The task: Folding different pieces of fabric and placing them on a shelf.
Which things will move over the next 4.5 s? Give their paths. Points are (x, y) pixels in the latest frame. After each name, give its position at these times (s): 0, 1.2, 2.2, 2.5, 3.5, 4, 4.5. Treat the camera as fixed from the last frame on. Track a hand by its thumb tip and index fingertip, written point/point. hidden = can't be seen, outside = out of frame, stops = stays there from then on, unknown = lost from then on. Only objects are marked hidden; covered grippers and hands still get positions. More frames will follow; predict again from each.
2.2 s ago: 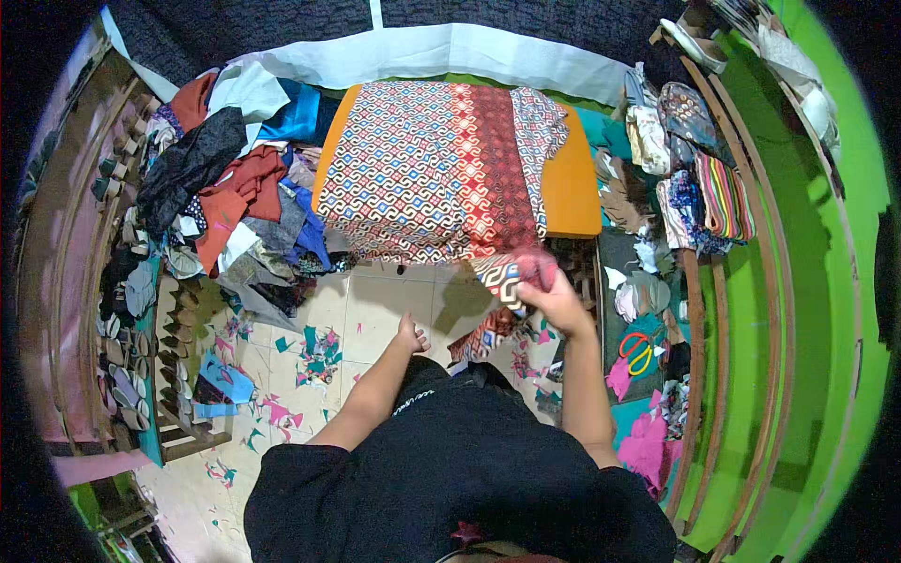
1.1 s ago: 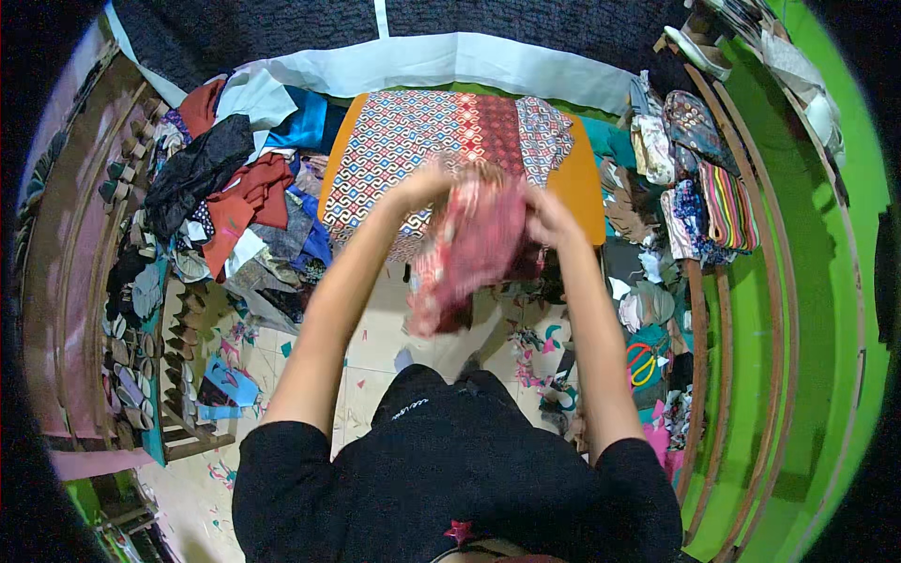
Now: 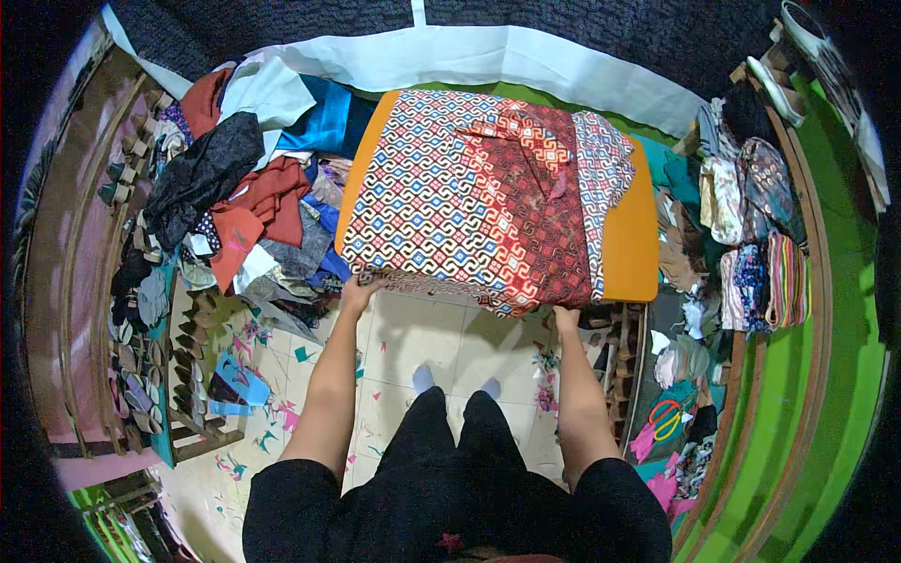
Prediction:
geometric patterned batik fabric: (479, 201) (475, 293) (501, 181) (494, 182) (504, 172) (496, 176) (498, 186)
left hand: (382, 282)/(372, 272) (317, 285)/(338, 275) (375, 210)/(352, 203) (368, 225)/(361, 219) (364, 195)/(353, 201) (396, 208)/(401, 213) (398, 200)/(371, 203)
right hand: (557, 303)/(567, 298) (653, 345)/(638, 331) (593, 228)/(630, 231) (580, 242)/(599, 248) (610, 207)/(629, 215) (611, 208)/(609, 208) (624, 221)/(614, 214)

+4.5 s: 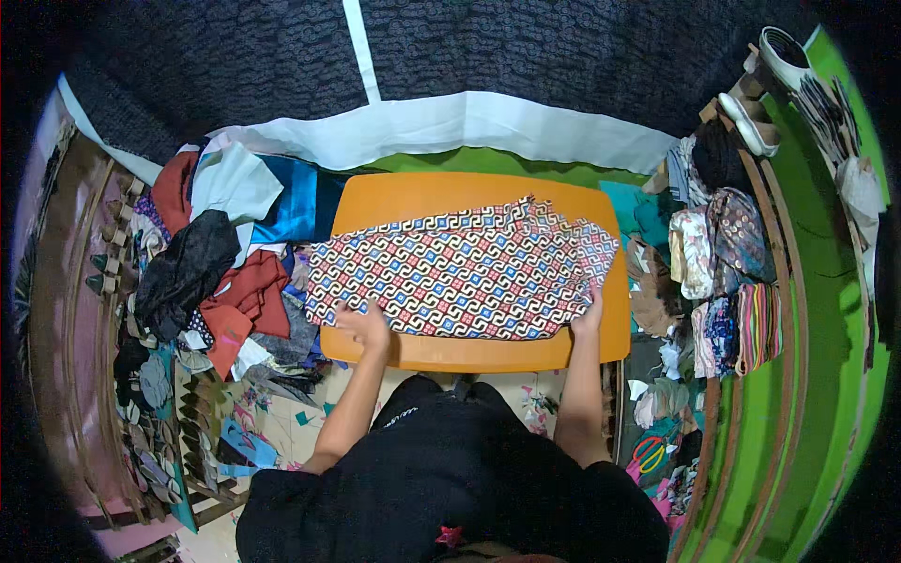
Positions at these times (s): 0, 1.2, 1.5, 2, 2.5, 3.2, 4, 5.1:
geometric patterned batik fabric: (465, 274) (456, 273) (437, 272) (434, 277) (428, 278) (422, 283) (426, 286) (431, 295)
left hand: (372, 300)/(347, 305) (460, 249)/(458, 245) (408, 268)/(410, 271) (467, 280)/(462, 255) (389, 290)/(374, 273) (316, 316)/(322, 299) (315, 304)/(316, 308) (428, 261)/(431, 252)
right hand: (592, 286)/(582, 278) (541, 297)/(549, 291) (504, 319)/(506, 307) (512, 216)/(528, 200) (497, 255)/(495, 242) (535, 320)/(502, 281) (533, 245)/(549, 219) (539, 312)/(539, 305)

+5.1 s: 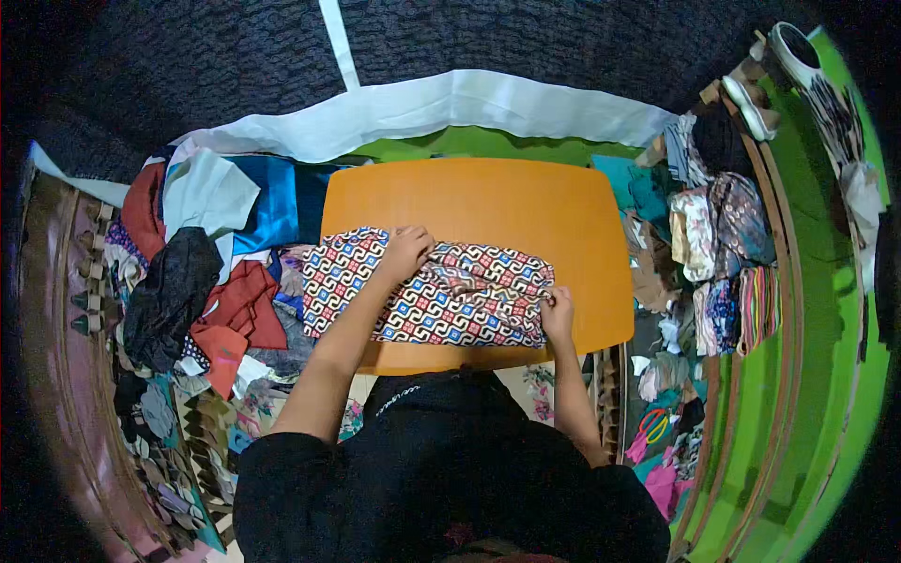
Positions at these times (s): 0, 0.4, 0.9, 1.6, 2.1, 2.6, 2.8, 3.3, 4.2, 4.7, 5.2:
geometric patterned batik fabric: (434, 293) (430, 291) (427, 295) (469, 286) (461, 282) (455, 285) (461, 282) (516, 274) (645, 316) (763, 392) (782, 344)
left hand: (428, 258)/(430, 248) (498, 310)/(507, 274) (510, 327)/(515, 292) (429, 259)/(445, 261) (418, 275)/(410, 266) (416, 290)/(406, 290) (422, 289)/(422, 284) (525, 311)/(520, 290) (598, 351)/(617, 303) (749, 321)/(757, 318) (733, 330)/(746, 309)
right hand: (546, 301)/(545, 294) (528, 300)/(539, 300) (528, 298)/(537, 282) (475, 277)/(489, 251) (508, 265)/(511, 251) (470, 293)/(479, 262) (457, 303)/(461, 270) (546, 250)/(523, 252) (605, 323)/(608, 311) (736, 394)/(738, 383) (764, 332)/(760, 322)

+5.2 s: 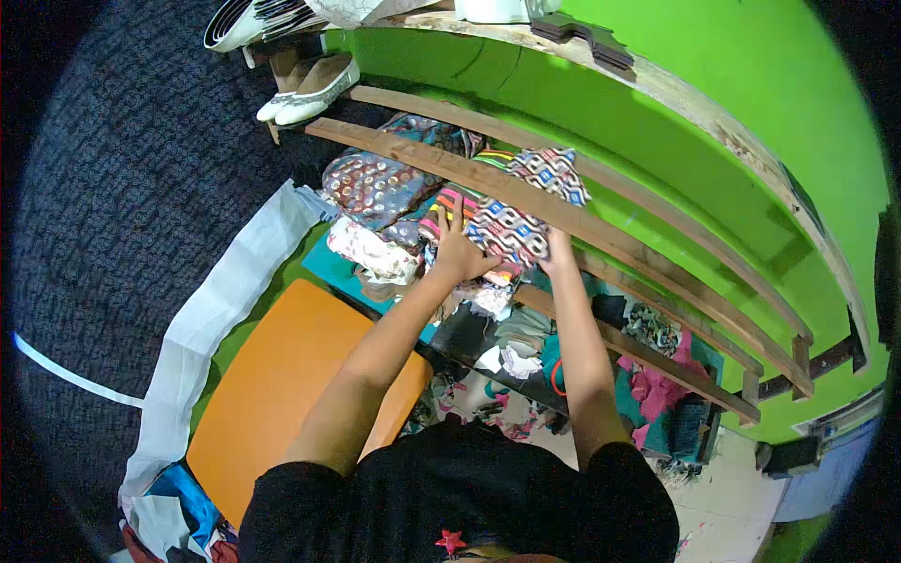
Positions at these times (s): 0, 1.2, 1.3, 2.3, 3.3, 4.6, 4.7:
geometric patterned batik fabric: (521, 218) (475, 190) (474, 191) (449, 220) stops
left hand: (497, 255)/(489, 221) (455, 227)/(459, 208) (456, 228)/(459, 208) (286, 515)/(273, 509) outside outside outside
right hand: (535, 208)/(525, 204) (485, 204)/(502, 181) (488, 206)/(503, 185) (295, 518)/(284, 512) outside outside unknown

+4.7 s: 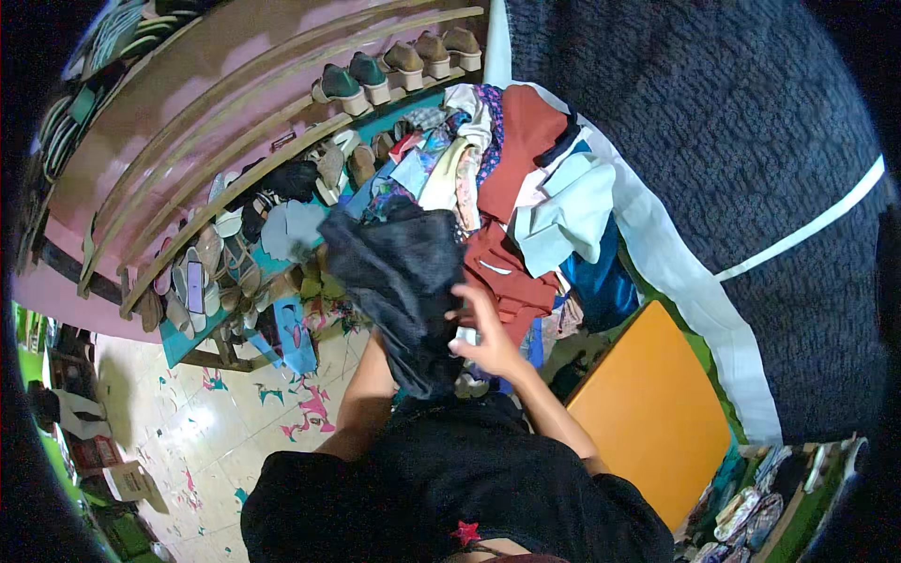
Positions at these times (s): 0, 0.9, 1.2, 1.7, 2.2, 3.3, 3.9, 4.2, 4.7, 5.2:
black satin fabric: (400, 286) (678, 367) (686, 421) (654, 436) (660, 431) (694, 334) stops
blue satin fabric with pale backing: (579, 242) (579, 242) (579, 242) (579, 242) (579, 242) (579, 242) (584, 237) (592, 219) (566, 174) (519, 191)
left hand: (419, 291)/(430, 272) (664, 324)/(655, 314) (665, 397)/(654, 388) (645, 407)/(647, 392) (621, 348)/(616, 342) (550, 274)/(553, 266) (559, 267)/(562, 264) (589, 241)/(596, 238) (515, 165)/(531, 156) (423, 180)/(417, 158)
right hand: (450, 343)/(460, 293) (721, 413)/(732, 410) (688, 482)/(697, 476) (662, 442)/(668, 441) (667, 436)/(670, 425) (581, 301)/(598, 272) (575, 290)/(588, 258) (590, 248)/(611, 226) (559, 179)/(551, 143) (508, 172)/(512, 138)

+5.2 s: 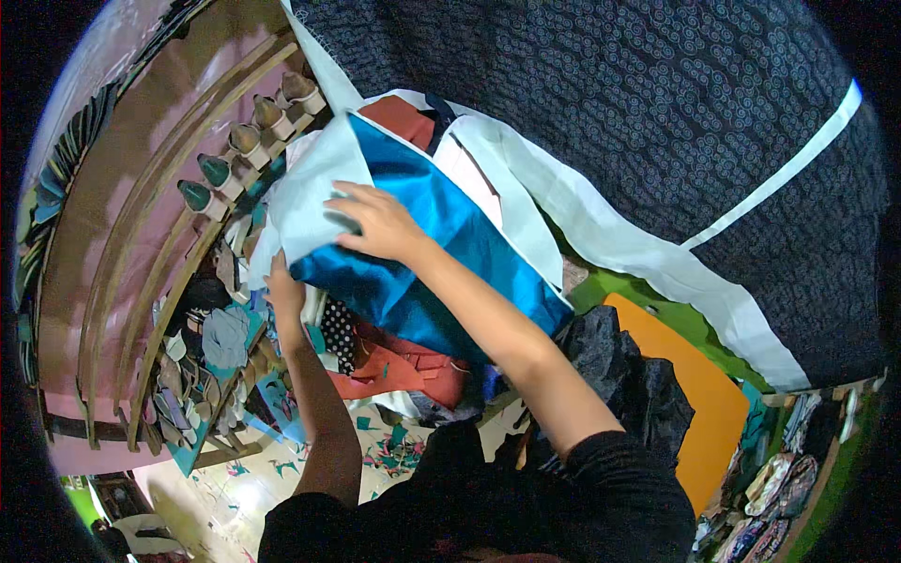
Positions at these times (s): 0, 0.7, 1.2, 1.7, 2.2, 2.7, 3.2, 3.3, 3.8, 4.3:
black satin fabric: (631, 387) (631, 387) (636, 450) (648, 478) (673, 501) (667, 507) (658, 512) (650, 504) (684, 495) (727, 503)
left hand: (292, 268)/(278, 247) (391, 290)/(351, 253) (536, 417)/(524, 383) (545, 399)/(543, 397) (560, 405)/(544, 391) (625, 441)/(619, 432) (601, 492)/(601, 486) (603, 496)/(596, 481) (637, 468)/(648, 455) (694, 440)/(695, 431)
right hand: (346, 244)/(336, 201) (493, 311)/(494, 293) (611, 417)/(643, 400) (672, 459)/(676, 459) (717, 478)/(717, 469) (686, 469)/(696, 463) (625, 440)/(657, 403) (601, 447)/(632, 402) (707, 395)/(716, 390) (702, 449)/(718, 428)

